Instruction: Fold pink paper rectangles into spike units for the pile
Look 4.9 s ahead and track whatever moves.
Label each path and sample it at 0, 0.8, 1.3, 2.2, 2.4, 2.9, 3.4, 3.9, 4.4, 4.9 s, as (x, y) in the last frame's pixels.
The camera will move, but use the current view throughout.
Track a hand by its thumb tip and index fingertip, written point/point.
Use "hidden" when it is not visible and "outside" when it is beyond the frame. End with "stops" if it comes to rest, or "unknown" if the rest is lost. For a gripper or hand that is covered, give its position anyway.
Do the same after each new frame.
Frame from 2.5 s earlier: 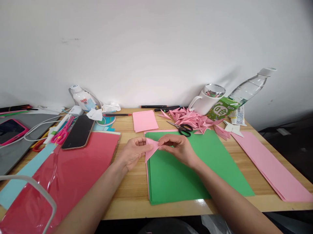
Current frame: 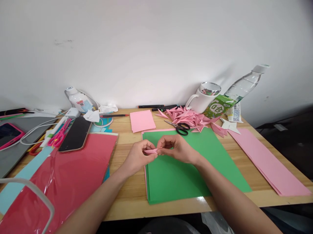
folded pink origami piece: (152, 151) (153, 150) (153, 145) (155, 140) (156, 140) (155, 139) (156, 141) (154, 139) stops
left hand: (159, 154)/(155, 152) (154, 145)/(150, 147) (152, 145)/(148, 138) (158, 149)/(154, 140) (157, 147)/(154, 142) (158, 150)/(154, 140) (159, 148)/(157, 147) (155, 140)/(154, 143) (152, 142)/(146, 143) (150, 142)/(148, 138)
right hand: (156, 153)/(159, 152) (157, 154)/(153, 154) (154, 153)/(155, 150) (156, 145)/(158, 145) (155, 146)/(156, 143) (156, 143)/(157, 141) (156, 146)/(162, 140) (157, 145)/(160, 142) (155, 148)/(157, 142) (156, 145)/(155, 140)

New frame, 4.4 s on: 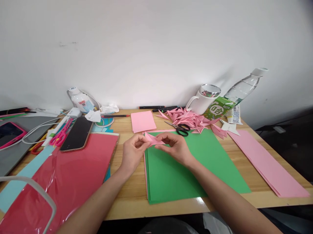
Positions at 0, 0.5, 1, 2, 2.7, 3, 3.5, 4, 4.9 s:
left hand: (153, 142)/(147, 143) (151, 142)/(149, 138) (146, 143)/(152, 140) (157, 144)/(155, 147) (157, 142)/(157, 145) (152, 141)/(154, 142) (155, 142)/(153, 137) (153, 140)/(151, 140) (153, 141)/(147, 135)
right hand: (156, 148)/(157, 142) (157, 145)/(156, 140) (154, 148)/(154, 140) (156, 146)/(153, 136) (157, 142)/(157, 142) (157, 145)/(153, 142) (160, 140)/(153, 143) (157, 144)/(155, 141) (156, 143)/(155, 142)

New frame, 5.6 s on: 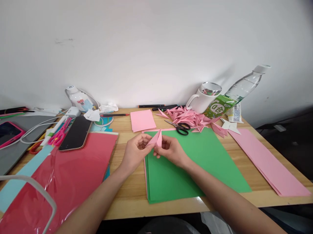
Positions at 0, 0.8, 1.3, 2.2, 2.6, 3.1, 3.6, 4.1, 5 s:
folded pink origami piece: (157, 140) (158, 142) (159, 143) (157, 138) (150, 139) stops
right hand: (152, 149)/(154, 146) (158, 150)/(154, 144) (158, 149)/(154, 144) (156, 144)/(156, 143) (155, 145)/(150, 144) (157, 144)/(149, 139) (156, 146)/(147, 137) (157, 144)/(151, 143) (157, 143)/(154, 142)

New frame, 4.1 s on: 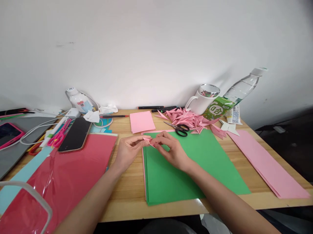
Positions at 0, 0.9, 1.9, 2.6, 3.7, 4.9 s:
right hand: (156, 145)/(150, 145) (156, 144)/(153, 143) (154, 144)/(154, 148) (154, 147)/(151, 143) (152, 144)/(155, 149) (154, 146)/(155, 149)

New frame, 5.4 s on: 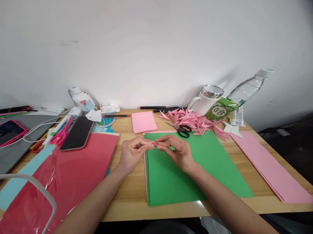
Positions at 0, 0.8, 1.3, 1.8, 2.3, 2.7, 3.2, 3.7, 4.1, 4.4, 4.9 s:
left hand: (156, 145)/(152, 147) (156, 146)/(148, 142) (153, 144)/(148, 141) (152, 144)/(150, 142) (154, 142)/(150, 144) (154, 143)/(153, 144) (158, 148)/(154, 150) (157, 145)/(156, 147) (155, 146)/(153, 152) (155, 143)/(152, 140) (153, 142)/(150, 139)
right hand: (159, 147)/(158, 150) (158, 147)/(154, 143) (155, 152)/(154, 139) (155, 149)/(149, 145) (158, 145)/(157, 143) (159, 146)/(157, 148) (155, 149)/(157, 152) (158, 144)/(158, 147) (157, 147)/(155, 151) (157, 147)/(155, 143) (155, 151)/(154, 143)

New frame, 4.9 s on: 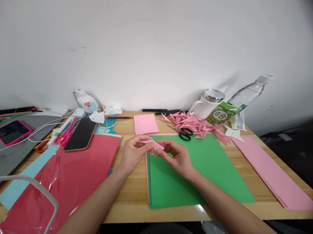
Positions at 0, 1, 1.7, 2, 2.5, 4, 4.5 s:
folded pink origami piece: (154, 144) (156, 142) (156, 142) (156, 143) (160, 144) (159, 142) (161, 140)
left hand: (156, 144)/(153, 141) (158, 146)/(153, 138) (157, 146)/(160, 139) (155, 146)/(158, 140) (159, 145)/(157, 150) (155, 149)/(162, 142) (153, 152)/(161, 147)
right hand: (158, 153)/(157, 145) (158, 151)/(160, 142) (157, 149)/(156, 146) (159, 145)/(156, 147) (159, 146)/(156, 147) (160, 145)/(154, 148) (164, 143)/(163, 142)

